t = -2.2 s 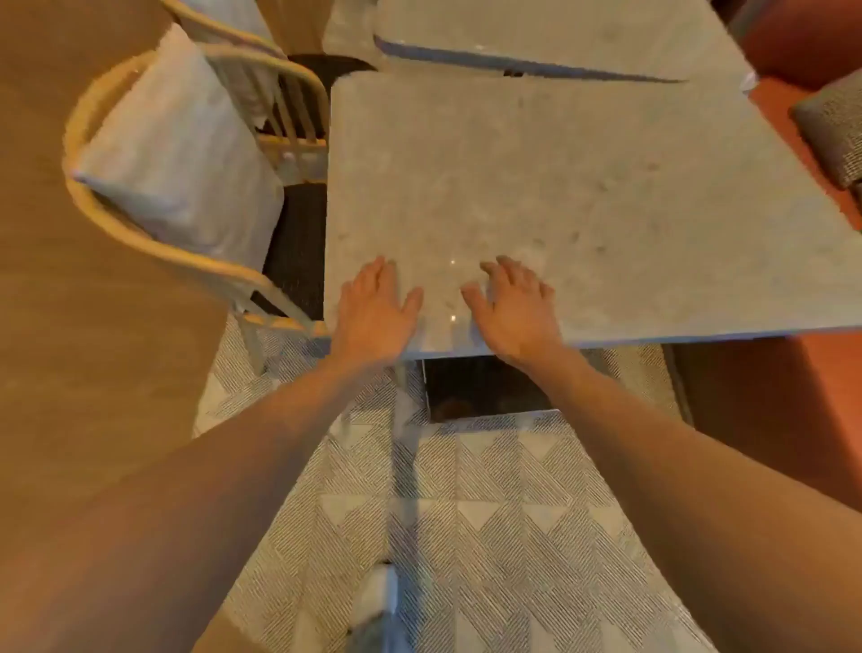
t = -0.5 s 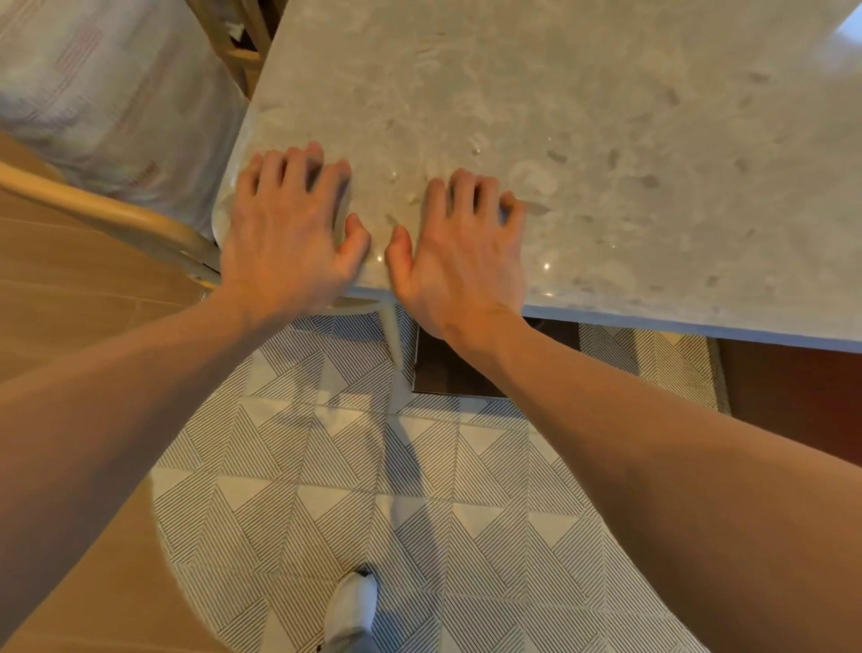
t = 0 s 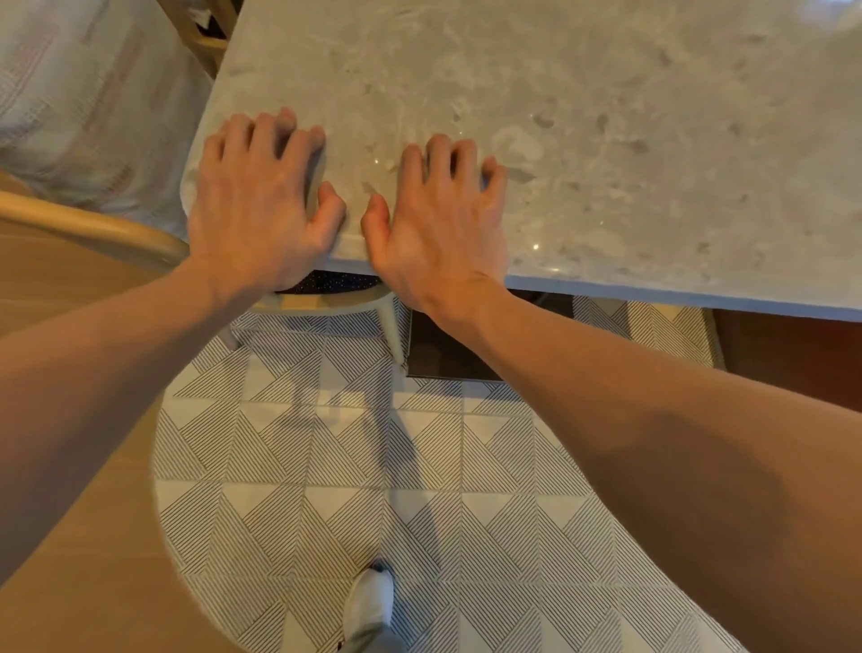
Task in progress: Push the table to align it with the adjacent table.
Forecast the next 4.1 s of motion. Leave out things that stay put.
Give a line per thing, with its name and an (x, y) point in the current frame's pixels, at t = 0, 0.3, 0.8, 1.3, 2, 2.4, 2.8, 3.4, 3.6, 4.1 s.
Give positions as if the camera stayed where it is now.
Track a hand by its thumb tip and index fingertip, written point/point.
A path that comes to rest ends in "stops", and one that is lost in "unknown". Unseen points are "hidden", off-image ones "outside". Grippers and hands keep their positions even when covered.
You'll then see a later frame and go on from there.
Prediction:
gray marble-top table: (579, 54) (578, 47) (613, 89) (613, 89) (613, 89) (613, 89) (613, 89) (613, 89) (613, 89) (608, 127)
left hand: (326, 179)/(304, 131) (323, 176)/(302, 126) (423, 118)/(422, 137) unknown
right hand: (380, 191)/(419, 171) (376, 190)/(415, 169) (443, 113)/(470, 130) unknown

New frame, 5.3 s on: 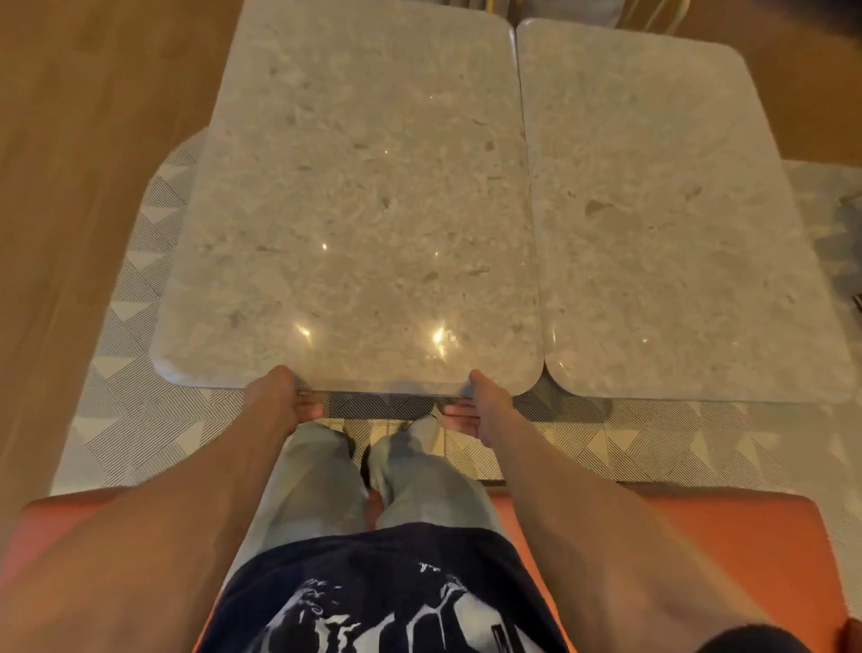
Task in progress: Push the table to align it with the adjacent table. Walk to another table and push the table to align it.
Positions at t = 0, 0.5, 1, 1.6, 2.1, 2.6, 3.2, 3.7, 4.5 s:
gray marble-top table: (366, 168) (416, 176) (416, 176) (416, 176) (416, 176) (416, 176) (416, 176) (416, 176) hidden
left hand: (302, 382)/(312, 386) (253, 139)/(269, 146) outside outside outside outside outside outside outside
right hand: (464, 379)/(451, 396) (328, 129)/(311, 141) outside outside outside outside outside outside outside

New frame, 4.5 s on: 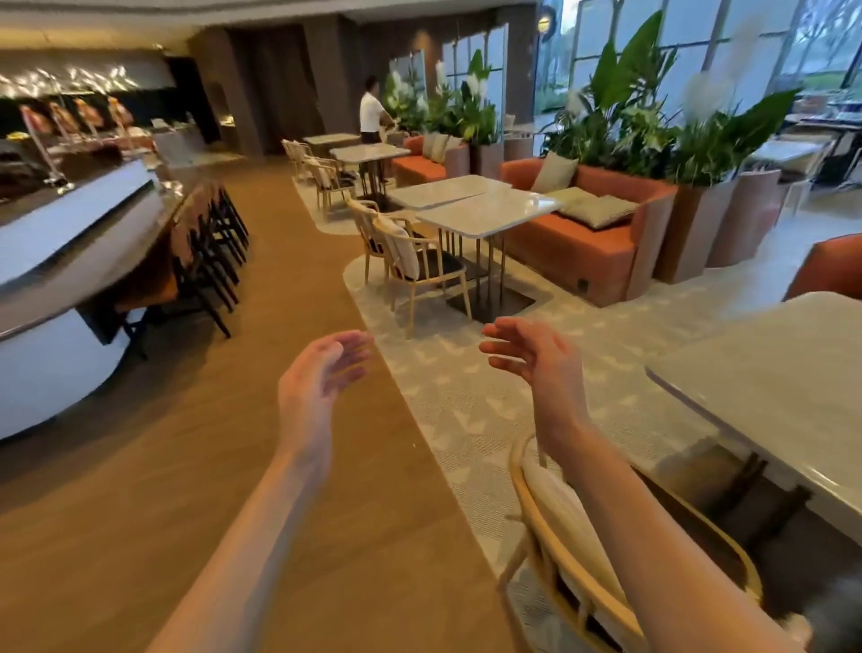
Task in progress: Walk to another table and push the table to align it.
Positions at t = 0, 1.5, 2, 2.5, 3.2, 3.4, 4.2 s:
left hand: (335, 344)/(362, 333) (414, 151)/(421, 148) (457, 157)/(461, 154) (465, 183)/(468, 183) (478, 225)/(466, 225) stops
right hand: (518, 319)/(490, 323) (452, 143)/(446, 144) (482, 151)/(478, 154) (492, 173)/(490, 177) (488, 222)/(488, 221) stops

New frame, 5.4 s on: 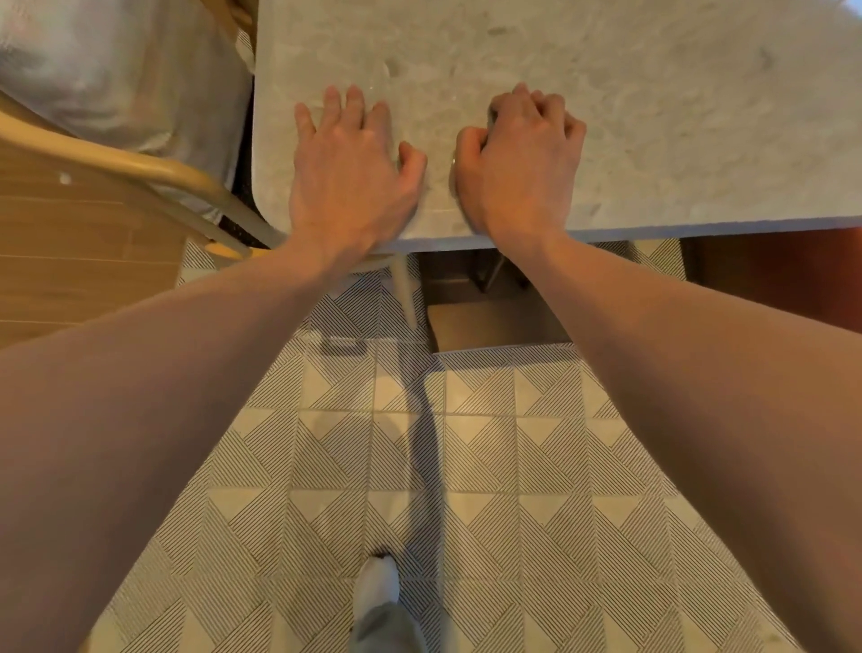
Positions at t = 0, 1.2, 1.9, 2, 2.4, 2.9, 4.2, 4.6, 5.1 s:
gray marble-top table: (593, 34) (604, 42) (604, 42) (604, 42) (604, 42) (604, 42) (604, 42) (616, 47) (635, 49)
left hand: (406, 140)/(372, 110) outside unknown
right hand: (487, 125)/(499, 120) outside unknown

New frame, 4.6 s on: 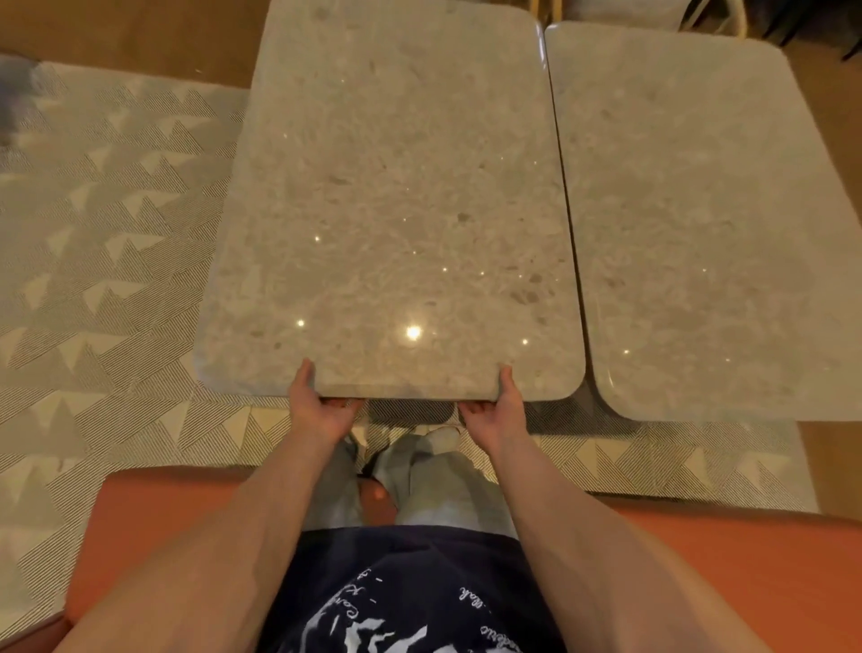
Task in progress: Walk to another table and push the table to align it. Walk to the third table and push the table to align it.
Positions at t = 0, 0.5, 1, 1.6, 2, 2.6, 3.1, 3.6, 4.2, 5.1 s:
left hand: (319, 352)/(339, 355) (332, 378)/(347, 374) (336, 392)/(355, 385) (336, 393)/(350, 399) (341, 220)/(353, 237) outside outside outside outside outside
right hand: (497, 360)/(476, 372) (484, 381)/(482, 381) (486, 392)/(483, 389) (490, 390)/(475, 392) (505, 255)/(484, 265) outside/(344, 8) outside outside outside outside

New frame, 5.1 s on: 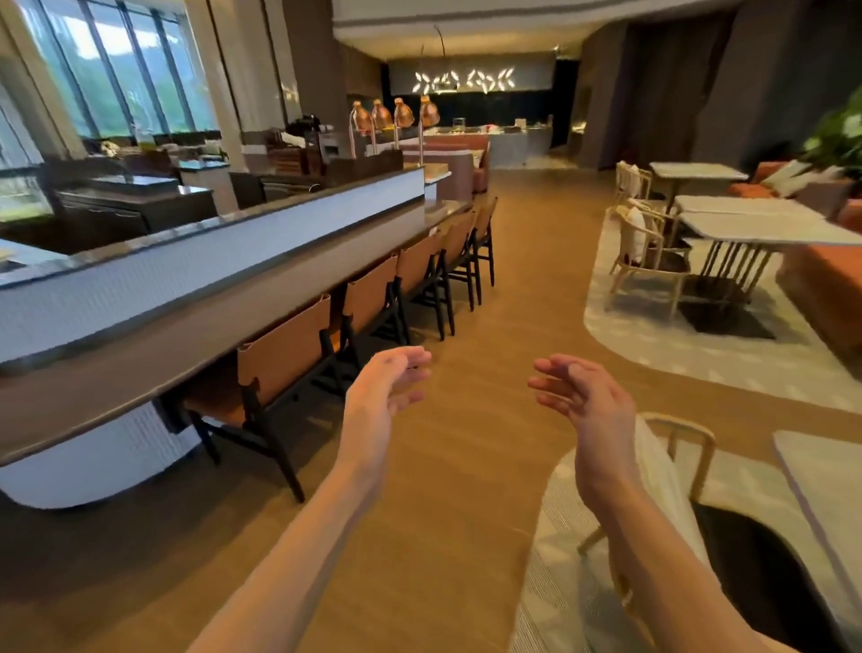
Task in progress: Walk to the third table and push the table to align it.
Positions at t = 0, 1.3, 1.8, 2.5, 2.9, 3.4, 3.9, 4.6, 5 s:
left hand: (398, 354)/(428, 349) (602, 187)/(613, 186) (651, 172)/(661, 172) (711, 165)/(717, 165) (742, 173)/(749, 173) (737, 197)/(741, 197) (727, 228)/(720, 229) stops
right hand: (574, 363)/(548, 355) (661, 201)/(652, 197) (697, 173)/(691, 173) (755, 166)/(749, 167) (769, 170)/(765, 170) (767, 197)/(763, 198) (746, 226)/(745, 227) stops

